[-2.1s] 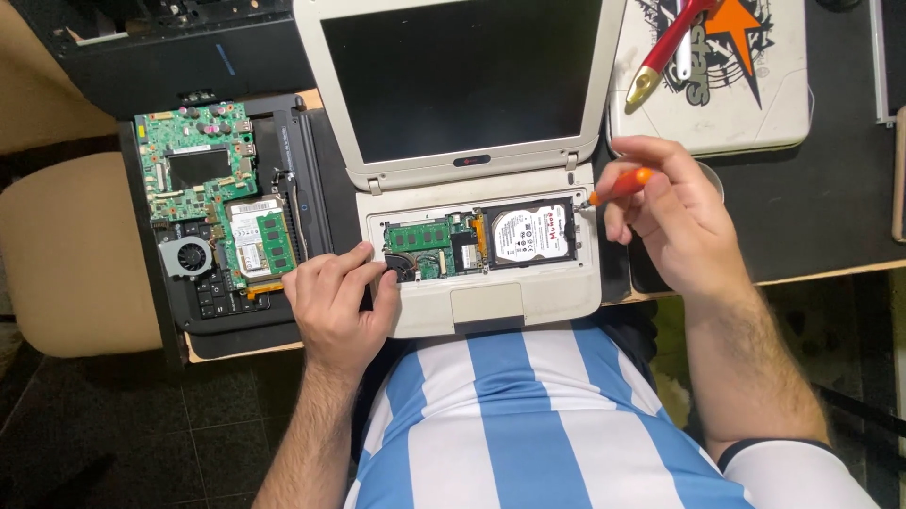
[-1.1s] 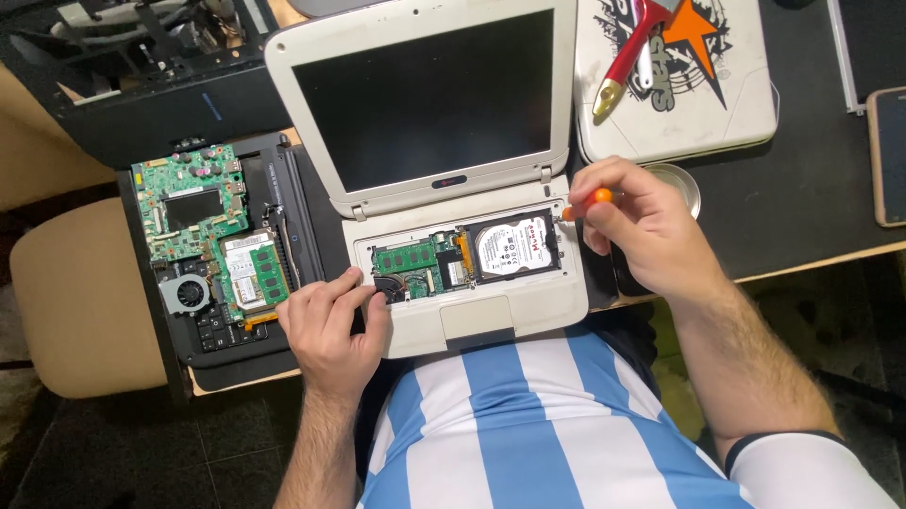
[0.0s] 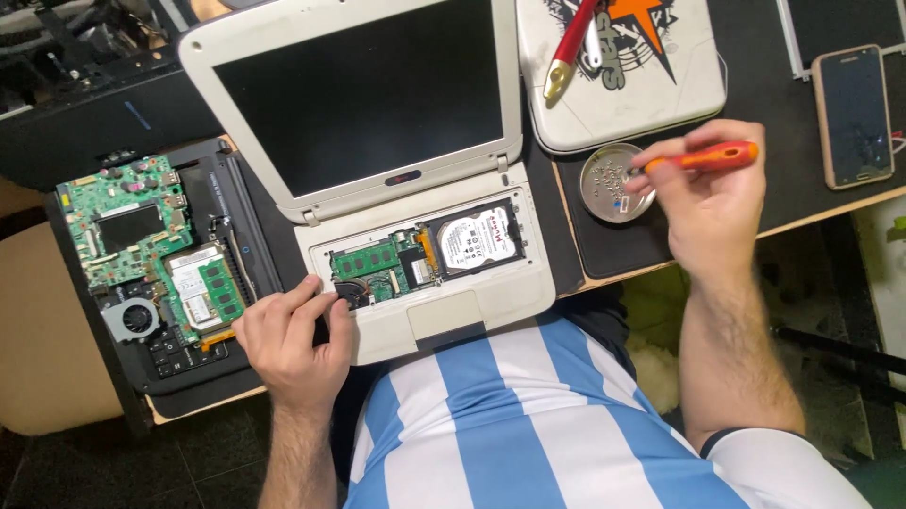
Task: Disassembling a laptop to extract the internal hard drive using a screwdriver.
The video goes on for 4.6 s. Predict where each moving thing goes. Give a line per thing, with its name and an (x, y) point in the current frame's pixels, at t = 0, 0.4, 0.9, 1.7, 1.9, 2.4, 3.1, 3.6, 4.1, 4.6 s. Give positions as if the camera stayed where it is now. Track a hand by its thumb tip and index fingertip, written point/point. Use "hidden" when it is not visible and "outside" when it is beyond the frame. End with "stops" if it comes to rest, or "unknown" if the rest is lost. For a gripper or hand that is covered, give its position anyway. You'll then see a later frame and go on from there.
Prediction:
orange-handled screwdriver: (704, 158) (725, 149) (574, 229) (554, 234) (538, 241) (552, 241) (554, 222) (556, 235) stops
right hand: (657, 158)/(694, 141) (679, 148)/(689, 149) (536, 239)/(569, 187) (541, 241)/(539, 205) (532, 248)/(521, 225) (554, 260)/(565, 222) (568, 227)/(551, 209) (555, 241)/(556, 218) (569, 218)/(545, 224) (572, 220)/(533, 216)

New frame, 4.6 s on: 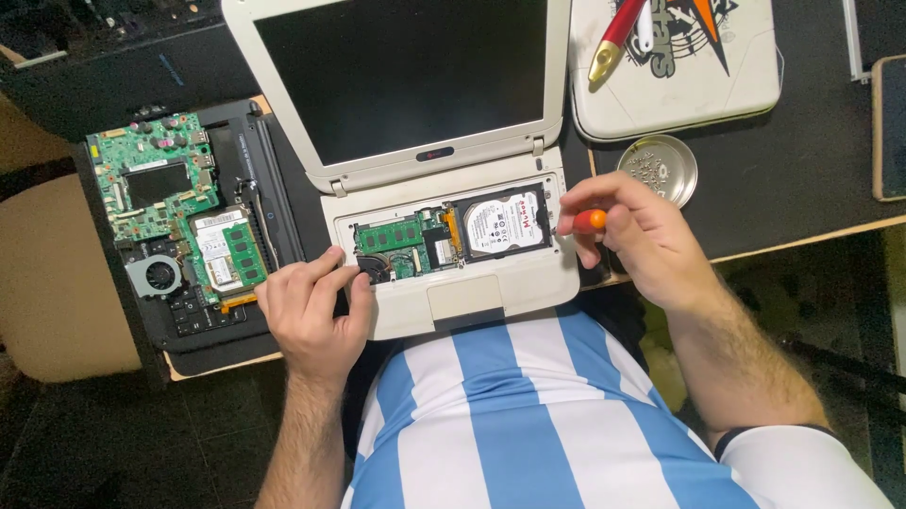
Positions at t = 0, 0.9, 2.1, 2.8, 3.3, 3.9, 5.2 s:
orange-handled screwdriver: (586, 222) (748, 172) (502, 192) (484, 189) (490, 184) (571, 195) (615, 226)
hard drive in black caddy: (503, 223) (503, 223) (503, 223) (503, 223) (503, 223) (509, 221) (530, 238)
right hand: (611, 210)/(567, 203) (687, 178)/(734, 156) (481, 206)/(503, 147) (458, 207)/(474, 169) (460, 204)/(481, 169) (530, 213)/(569, 187) (550, 229)/(561, 190)

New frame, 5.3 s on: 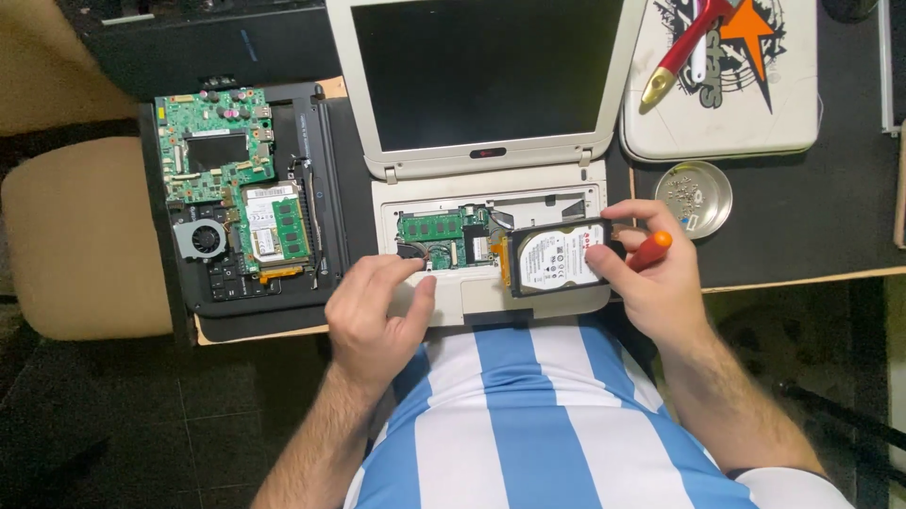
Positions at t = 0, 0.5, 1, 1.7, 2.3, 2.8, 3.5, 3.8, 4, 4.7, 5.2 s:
orange-handled screwdriver: (648, 253) (613, 298) (677, 261) (796, 223) (726, 235) (513, 247) (503, 238) (499, 255) (498, 260) (523, 239) (531, 220)
hard drive in black caddy: (559, 257) (547, 286) (653, 261) (771, 226) (763, 227) stops
left hand: (431, 275)/(425, 265) (509, 287)/(507, 275) (552, 267)/(561, 251) (455, 275)/(443, 300) (429, 295)/(413, 313) (486, 281)/(481, 273) (495, 280)/(484, 260) (492, 280)/(480, 264) stops
right hand: (581, 249)/(598, 212) (554, 312)/(588, 273) (633, 283)/(662, 242) (741, 242)/(798, 211) (706, 230)/(689, 232) (522, 251)/(507, 228) (510, 250)/(501, 232) (499, 250)/(504, 238) (491, 253)/(505, 242) (514, 244)/(508, 232) (513, 229)/(513, 194)

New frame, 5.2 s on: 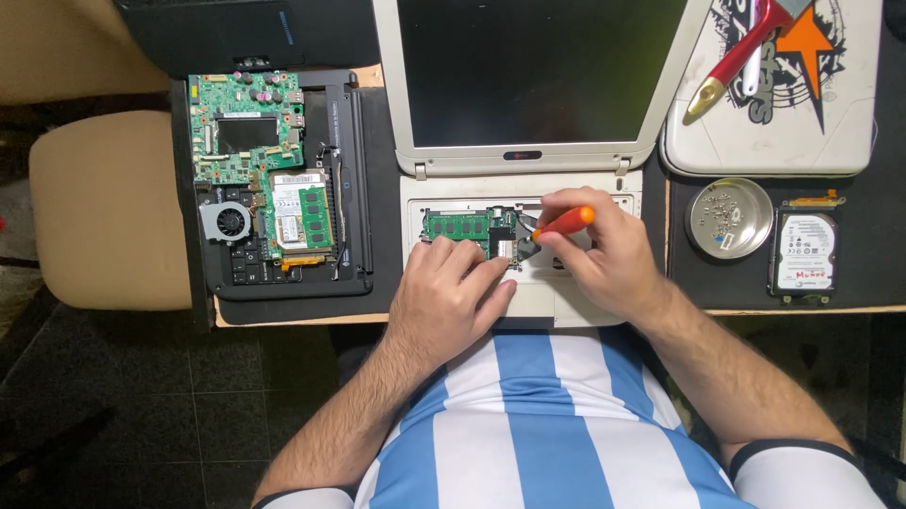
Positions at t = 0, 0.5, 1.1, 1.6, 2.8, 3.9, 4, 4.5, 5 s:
orange-handled screwdriver: (562, 225) (554, 233) (538, 254) (552, 237) (539, 226) (596, 219) (633, 221) (821, 216) (847, 211)
right hand: (542, 233)/(545, 197) (533, 241)/(538, 212) (523, 251)/(507, 237) (530, 255)/(549, 224) (537, 238)/(531, 207) (600, 226)/(578, 196) (651, 228)/(627, 198) (772, 212)/(776, 205) (802, 206)/(806, 210)

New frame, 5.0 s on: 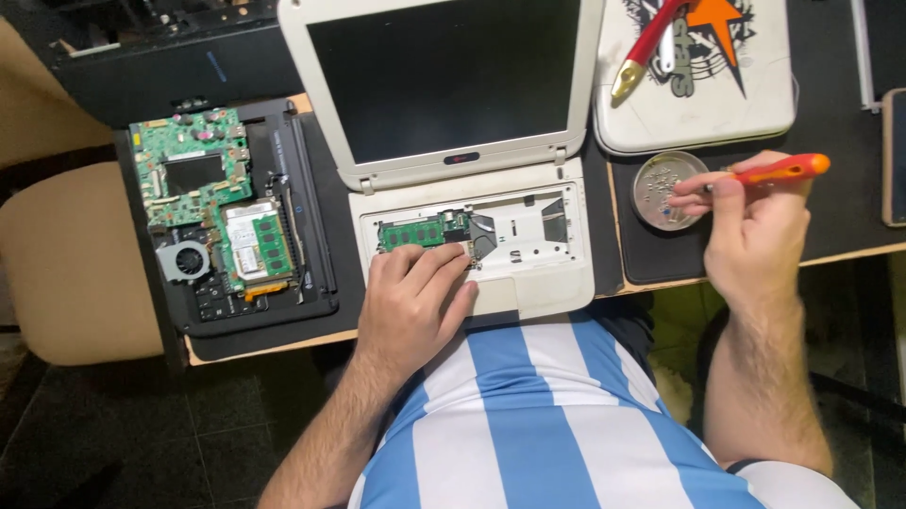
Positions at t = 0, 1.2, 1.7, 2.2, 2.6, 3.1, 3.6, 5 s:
orange-handled screwdriver: (772, 171) (561, 231) (587, 229) (614, 256) (865, 232) (789, 223) (766, 255) (581, 169)
small wireless card: hidden hidden (519, 257) (552, 264) (764, 221) (735, 229) hidden (728, 227)
left hand: (472, 281)/(467, 257) (479, 236)/(481, 236) (512, 257)/(519, 250) (537, 275)/(553, 259) (430, 281)/(436, 271) (392, 285)/(397, 291) (407, 285)/(405, 287) (362, 256)/(378, 249)
right hand: (731, 172)/(736, 175) (538, 247)/(537, 245) (529, 256)/(568, 248) (560, 266)/(590, 272) (773, 225)/(821, 245) (737, 236)/(775, 243) (722, 240)/(721, 279) (555, 166)/(574, 158)

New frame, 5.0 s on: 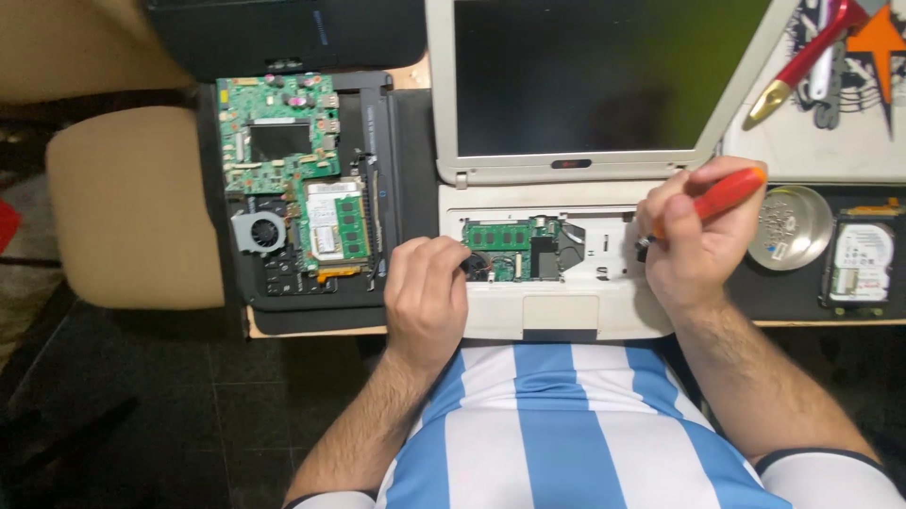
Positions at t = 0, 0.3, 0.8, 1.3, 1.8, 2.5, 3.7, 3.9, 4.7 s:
orange-handled screwdriver: (711, 202) (766, 234) (757, 275) (624, 286) (569, 283) (597, 302) (586, 290) stops
left hand: (442, 255)/(464, 251) (438, 254)/(458, 244) (440, 252)/(462, 243) (463, 252)/(466, 242) stops
right hand: (682, 194)/(702, 187) (741, 224)/(727, 229) (704, 258)/(723, 247) (591, 284)/(619, 258) (565, 305)/(567, 276) (583, 316)/(582, 301) (584, 288)/(565, 284) (596, 295)/(568, 269) (569, 309)/(579, 274)

